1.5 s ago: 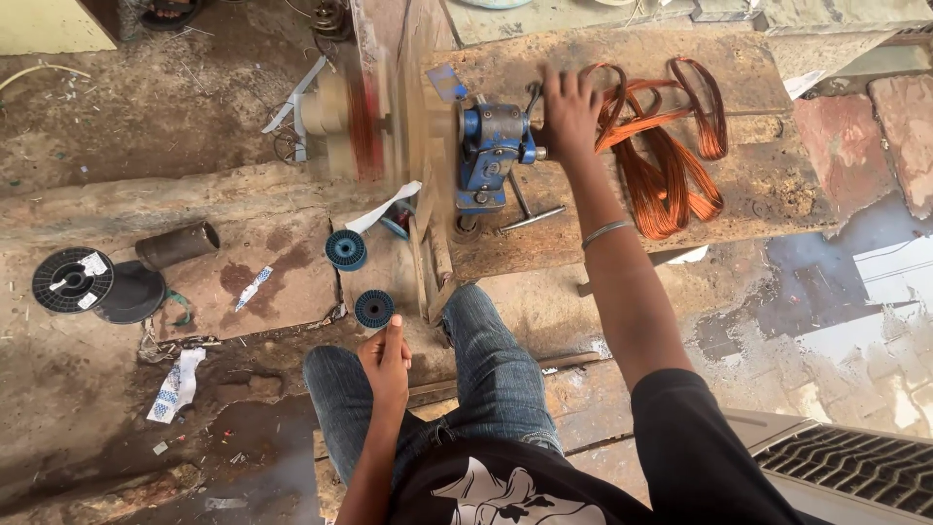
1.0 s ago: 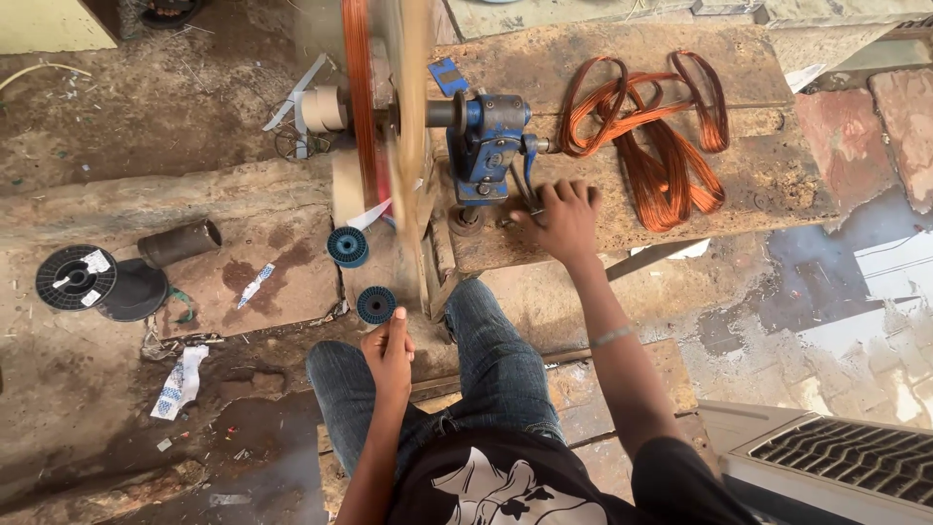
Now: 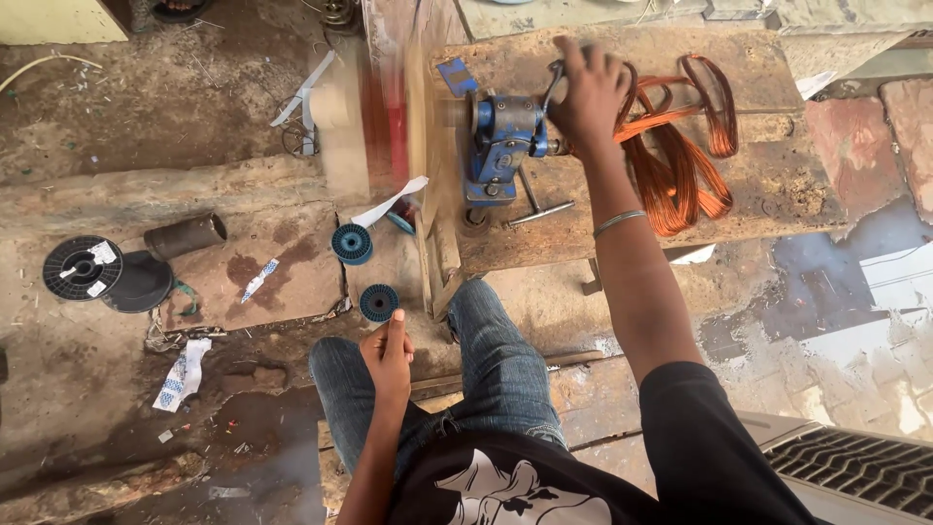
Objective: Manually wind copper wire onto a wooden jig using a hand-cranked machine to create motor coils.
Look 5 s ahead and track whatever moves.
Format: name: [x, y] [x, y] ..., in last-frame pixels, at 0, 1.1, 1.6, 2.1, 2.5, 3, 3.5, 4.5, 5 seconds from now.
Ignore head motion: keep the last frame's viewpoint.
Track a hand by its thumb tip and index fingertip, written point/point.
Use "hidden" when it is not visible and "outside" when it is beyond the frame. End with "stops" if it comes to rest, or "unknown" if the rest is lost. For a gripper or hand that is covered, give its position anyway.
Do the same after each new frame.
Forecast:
blue crank with black handle: [558, 76] [594, 149] [553, 87] [538, 176] [551, 182] stops
wooden winding jig with cylindrical pegs: [414, 124] [415, 110] [415, 126] [415, 144] [429, 143] [428, 138] [432, 106] stops
copper wire coil: [373, 117] [369, 84] [373, 116] [373, 129] [382, 135] [379, 130] hidden hidden hidden
left hand: [398, 316]/[407, 351] [402, 313]/[411, 345] [389, 308]/[408, 344] [390, 262]/[399, 305] [395, 259]/[413, 299] [382, 263]/[412, 292] [400, 141]/[395, 128] [315, 85]/[330, 80] [319, 99]/[329, 74]
right hand: [536, 99]/[558, 40] [625, 124]/[619, 111] [532, 107]/[558, 35] [518, 188]/[539, 169] [470, 250]/[505, 193] [471, 178]/[461, 168] [407, 206]/[373, 183] [337, 79]/[305, 62] [351, 97]/[366, 108]

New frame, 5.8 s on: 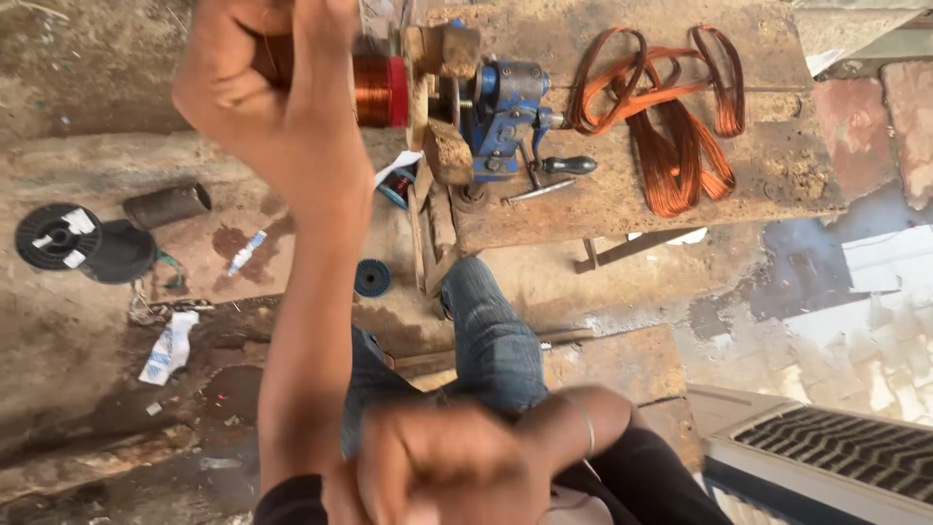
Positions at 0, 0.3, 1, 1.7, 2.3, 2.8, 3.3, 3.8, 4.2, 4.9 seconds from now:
copper wire coil: [372, 92] [372, 92] [372, 92] [345, 82] [308, 96] [373, 188] [416, 225] [427, 223] [429, 274] [408, 248]
left hand: [317, 8]/[322, 65] [427, 218]/[430, 235] [299, 92]/[290, 85] outside outside [341, 119]/[347, 182] [407, 192]/[410, 189] [411, 190]/[403, 194] [400, 195]/[396, 203] [388, 209]/[392, 203]
right hand: [515, 309]/[504, 331] [494, 266]/[513, 217] [444, 239]/[441, 210] [373, 151]/[334, 139] [342, 143]/[329, 138] [397, 175]/[387, 185] [421, 193]/[423, 177] [418, 180]/[430, 186] [413, 169]/[418, 176] [407, 179]/[414, 192]

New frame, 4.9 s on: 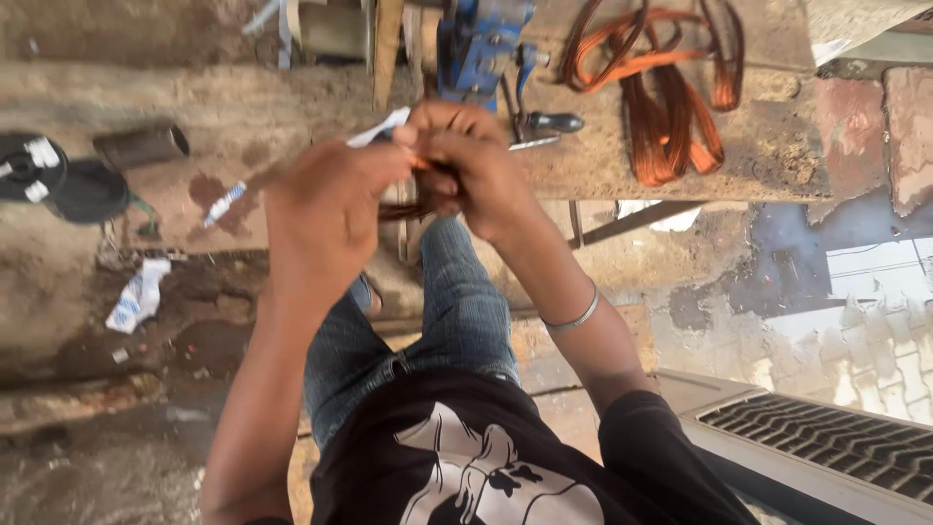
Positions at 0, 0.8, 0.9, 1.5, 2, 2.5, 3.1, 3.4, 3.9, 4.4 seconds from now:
blue crank with black handle: [539, 121] [539, 121] [539, 121] [539, 121] [539, 121] [550, 132] [559, 135] [564, 125] [607, 86] [601, 6]
wooden winding jig with cylindrical pegs: [385, 41] [385, 41] [385, 41] [385, 41] [385, 41] [413, 15] [416, 10] [415, 49] [420, 53] [415, 45]
copper wire coil: [411, 190] [380, 195] [393, 218] [401, 142] [736, 17] [693, 26] stops
left hand: [390, 151]/[396, 145] [377, 134]/[372, 132] [379, 128]/[369, 129] [333, 63]/[315, 67] [326, 19]/outside outside [371, 219]/[392, 238] [375, 221]/[395, 246] stops
right hand: [413, 122]/[419, 138] [390, 126]/[409, 112] [394, 115]/[412, 119] [421, 182]/[425, 183] [715, 130]/[718, 134] [535, 139]/[552, 118] [543, 136]/[568, 89] [552, 132]/[560, 84] [645, 26]/[629, 32] outside

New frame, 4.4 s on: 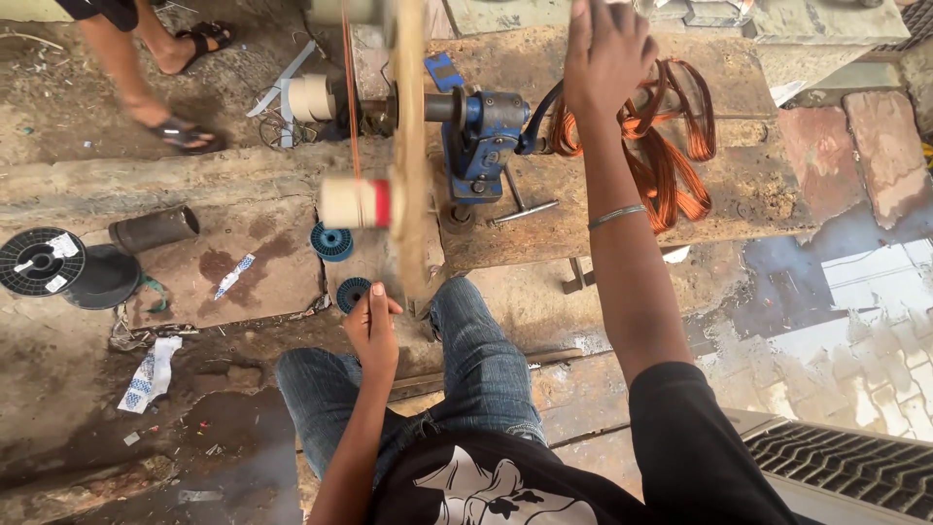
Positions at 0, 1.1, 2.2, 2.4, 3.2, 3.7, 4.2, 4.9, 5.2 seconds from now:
blue crank with black handle: [561, 88] [533, 208] [538, 78] [533, 126] [571, 184] [560, 73] [528, 154] [572, 169] [570, 97]
copper wire coil: [353, 102] [352, 105] [357, 113] [366, 110] [369, 105] [366, 105] [364, 95] [372, 109] [362, 100]
left hand: [377, 289]/[398, 313] [382, 292]/[399, 321] [382, 298]/[397, 328] [382, 300]/[395, 331] [390, 307]/[403, 337] stops
right hand: [580, 10]/outside [529, 214]/[538, 206] [548, 102]/[538, 35] [518, 151]/[527, 98] [583, 163]/[580, 161] [540, 73]/[570, 20] [509, 179]/[533, 164] [562, 159]/[595, 161] [573, 74]/[595, 36]

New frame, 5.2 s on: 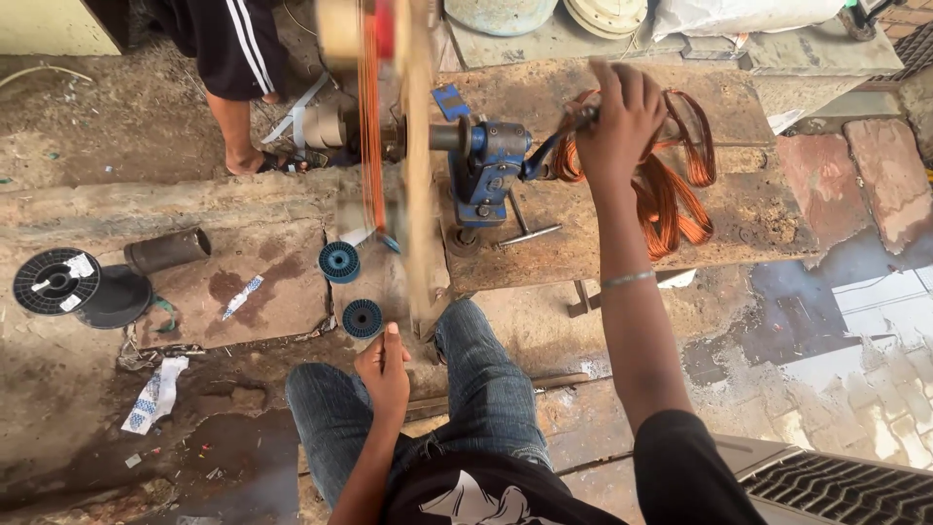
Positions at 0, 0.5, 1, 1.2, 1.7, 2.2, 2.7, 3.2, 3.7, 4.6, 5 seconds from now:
blue crank with black handle: [571, 122] [534, 152] [558, 245] [558, 245] [578, 170] [556, 102] [538, 171] [548, 239] [581, 169] [526, 198] [543, 241]
wooden winding jig with cylindrical pegs: [413, 139] [408, 136] [403, 115] [405, 122] [413, 147] [412, 148] [410, 156] [409, 142] [413, 151] [406, 144] [408, 135]
copper wire coil: [370, 124] [364, 121] [366, 98] [365, 105] [369, 129] [372, 142] [376, 148] [370, 117] [369, 135] [362, 132] [364, 120]
left hand: [391, 328]/[402, 360] [387, 328]/[398, 359] [392, 328]/[389, 364] [394, 333]/[393, 371] [384, 341]/[391, 379] [380, 339]/[394, 370] [382, 337]/[398, 367] [390, 336]/[405, 365] [389, 343]/[405, 370] stops
right hand: [575, 99]/[596, 64] [511, 180]/[536, 108] [600, 248]/[599, 247] [629, 237]/[627, 228] [616, 123]/[605, 138] [572, 93]/[572, 79] [524, 192]/[536, 160] [550, 235]/[559, 233] [599, 124]/[609, 122] [506, 204]/[532, 191] [544, 243]/[551, 239]

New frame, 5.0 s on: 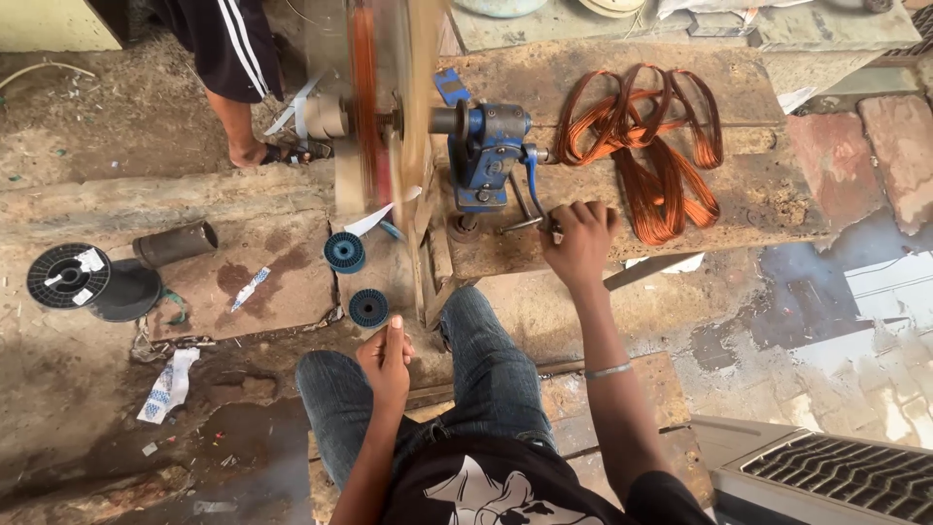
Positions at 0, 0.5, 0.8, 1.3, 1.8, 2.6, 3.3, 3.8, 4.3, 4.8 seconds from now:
blue crank with black handle: [545, 220] [581, 135] [565, 78] [532, 178] [563, 219] [547, 82] [536, 217] [580, 157] [546, 84] [528, 194]
wooden winding jig with cylindrical pegs: [408, 117] [411, 123] [411, 124] [410, 127] [413, 127] [409, 139] [403, 111] [404, 105] [406, 118] [406, 112]
copper wire coil: [364, 102] [374, 119] [367, 107] [363, 108] [368, 116] [372, 132] [362, 90] [366, 87] [371, 108] [363, 95]
right hand: [547, 223]/[554, 218] [584, 91]/[600, 100] [543, 89]/[573, 25] [508, 187]/[538, 168] [559, 219]/[568, 214] [535, 108]/[550, 38] [523, 226]/[543, 207] [596, 126]/[599, 134] [539, 115]/[557, 47] [512, 206]/[535, 182]

